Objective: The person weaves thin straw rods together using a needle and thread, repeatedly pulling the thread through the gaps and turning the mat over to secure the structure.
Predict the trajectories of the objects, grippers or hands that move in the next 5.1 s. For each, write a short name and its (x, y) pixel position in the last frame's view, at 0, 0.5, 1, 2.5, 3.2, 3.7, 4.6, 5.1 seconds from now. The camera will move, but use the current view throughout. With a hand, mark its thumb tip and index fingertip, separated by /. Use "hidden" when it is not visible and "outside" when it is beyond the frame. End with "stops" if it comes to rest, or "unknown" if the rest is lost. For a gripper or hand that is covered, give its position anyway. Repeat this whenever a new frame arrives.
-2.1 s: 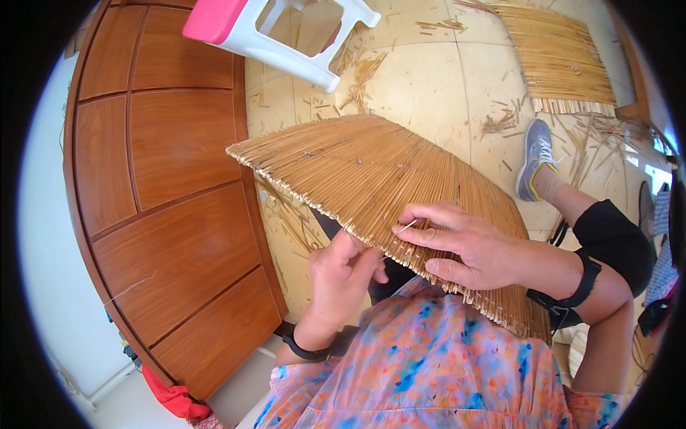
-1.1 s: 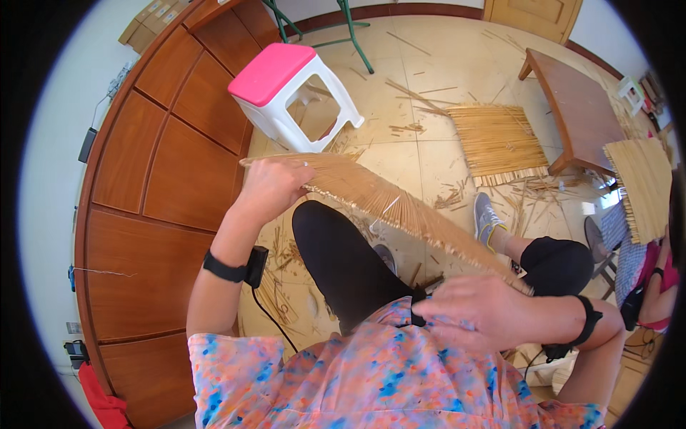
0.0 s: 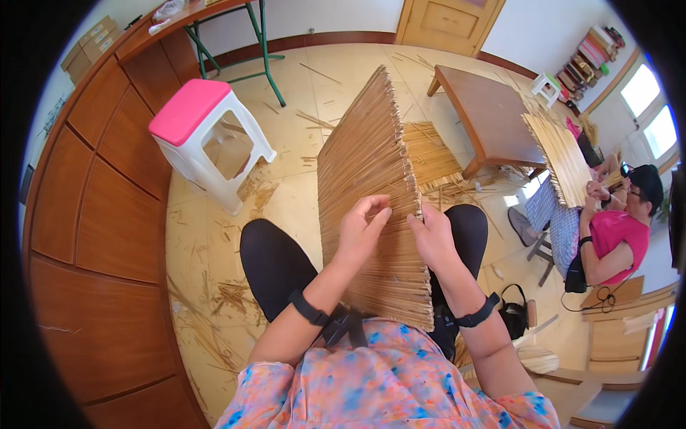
large woven straw mat: (373, 188) (373, 188) (363, 184) (355, 197) stops
left hand: (388, 212)/(389, 203) (388, 199)/(391, 200) (366, 196)/(366, 198) (354, 214)/(356, 210) (354, 217)/(360, 208) (353, 217)/(359, 209) (346, 216)/(350, 211) (350, 216)/(352, 213)
right hand: (409, 217)/(410, 213) (395, 210)/(408, 227) (391, 204)/(402, 218) (392, 210)/(403, 219) (394, 211)/(399, 217) (393, 211)/(400, 218) (391, 211)/(395, 216) (390, 210)/(395, 216)

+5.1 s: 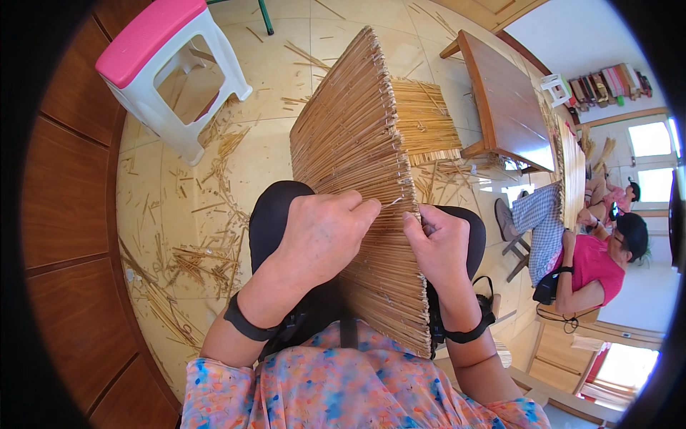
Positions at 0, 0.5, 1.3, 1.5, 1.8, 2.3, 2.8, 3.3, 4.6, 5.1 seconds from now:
large woven straw mat: (359, 178) (359, 179) (322, 193) (312, 186) (310, 185) (307, 187) (307, 186) (306, 186) (352, 222) (359, 225)
needle with white thread: (390, 204) (358, 209) (302, 218) (274, 231) (263, 234) (262, 235) (262, 237) hidden (338, 220) (370, 252)
right hand: (407, 214)/(410, 220) (407, 214)/(413, 225) (346, 252)/(343, 223) (330, 271)/(324, 237) (322, 276)/(315, 238) (317, 281)/(311, 244) (320, 283)/(310, 237) (318, 289)/(308, 237) (387, 401)/(374, 383) (407, 237)/(391, 221)

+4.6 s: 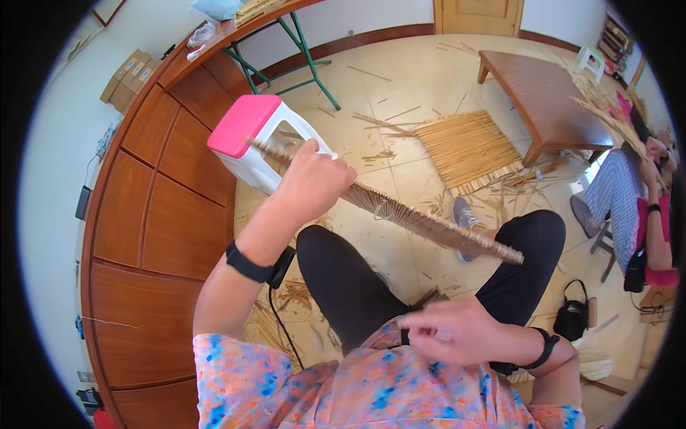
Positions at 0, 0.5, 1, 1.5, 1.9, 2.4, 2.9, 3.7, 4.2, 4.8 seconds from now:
large woven straw mat: (391, 209) (400, 214) (430, 212) (436, 212) (443, 214) (443, 216) (443, 217) (446, 217) (443, 213) (392, 211)
needle with white thread: (382, 209) (403, 224) (426, 241) (451, 259) (421, 220) (444, 270) (441, 276) (447, 275) (436, 264) (447, 201)
left hand: (340, 184)/(334, 187) (382, 271)/(377, 259) (444, 280)/(443, 271) (445, 254)/(443, 251) (419, 181)/(428, 186) (423, 272)/(434, 264) (422, 288)/(435, 277) (427, 286)/(433, 279) (413, 262)/(426, 258) (358, 202)/(376, 195)
right hand: (417, 338)/(405, 316) (439, 218)/(431, 214) (459, 252)/(456, 240) (462, 255)/(460, 240) (460, 256)/(457, 242) (460, 257)/(458, 249) (459, 257)/(458, 253) (458, 256)/(456, 241) (448, 243)/(443, 241) (388, 166)/(391, 171)

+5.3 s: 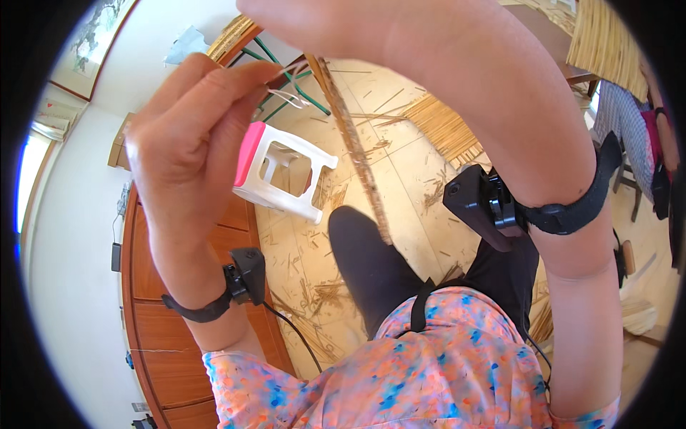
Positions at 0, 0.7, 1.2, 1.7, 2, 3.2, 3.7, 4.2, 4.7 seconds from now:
large woven straw mat: (338, 113) (371, 233) (342, 237) (337, 241) stops
needle with white thread: (289, 73) (355, 234) hidden hidden hidden hidden hidden hidden hidden
left hand: (246, 98)/(263, 79) (345, 245)/(349, 237) (330, 277)/(330, 271) (328, 291)/(329, 281) stops
right hand: (301, 47)/(314, 44) (333, 221)/(339, 218) (317, 251)/(332, 249) (352, 290)/(336, 260) (352, 295)/(335, 266) (357, 294)/(333, 266) (353, 292)/(334, 265) (359, 296)/(335, 265) (358, 296)/(334, 263)

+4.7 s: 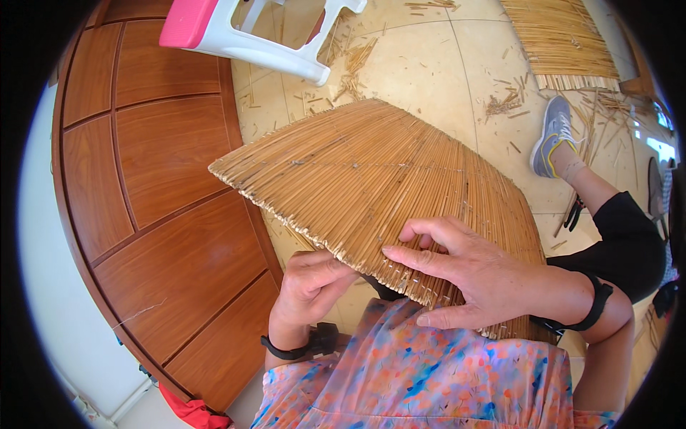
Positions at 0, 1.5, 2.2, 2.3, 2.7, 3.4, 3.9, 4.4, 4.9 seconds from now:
large woven straw mat: (389, 198) (389, 201) (388, 201) (388, 202) (384, 204) (458, 194) (573, 137) (536, 143) (518, 125)
needle with white thread: hidden hidden (387, 253) (388, 252) (391, 242) (431, 160) (581, 140) (540, 129) (533, 132)
left hand: (354, 273)/(364, 262) (358, 272)/(358, 271) (361, 269)/(355, 276) (358, 270)/(353, 275) (367, 265)/(366, 266) (335, 126)/(320, 112) (436, 182)/(395, 162) (540, 240)/(521, 234) (554, 251)/(528, 224)
right hand: (423, 322)/(388, 251) (424, 314)/(385, 252) (427, 309)/(385, 250) (428, 308)/(386, 251) (433, 306)/(390, 245) (529, 190)/(497, 146) unknown

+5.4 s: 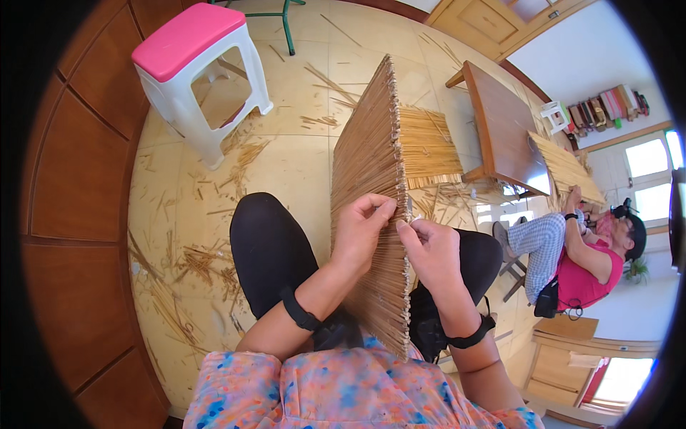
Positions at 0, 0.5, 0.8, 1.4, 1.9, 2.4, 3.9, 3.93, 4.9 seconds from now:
large woven straw mat: (373, 191) (374, 186) (373, 187) (377, 192) (369, 206) (376, 200) (381, 192) stops
needle with white thread: (375, 201) (371, 205) (369, 198) (366, 206) (310, 193) (363, 230) (406, 211) stops
left hand: (393, 205)/(395, 205) (365, 197)/(368, 205) (385, 203)/(389, 210) (341, 172)/(350, 182) (292, 172)/(303, 174) (349, 199)/(353, 202) (379, 225)/(390, 214) stops
right hand: (399, 223)/(410, 239) (394, 223)/(407, 242) (396, 225)/(407, 243) (405, 226)/(415, 238) (406, 226)/(413, 239) (414, 229)/(415, 218) (416, 239)/(421, 219) stops

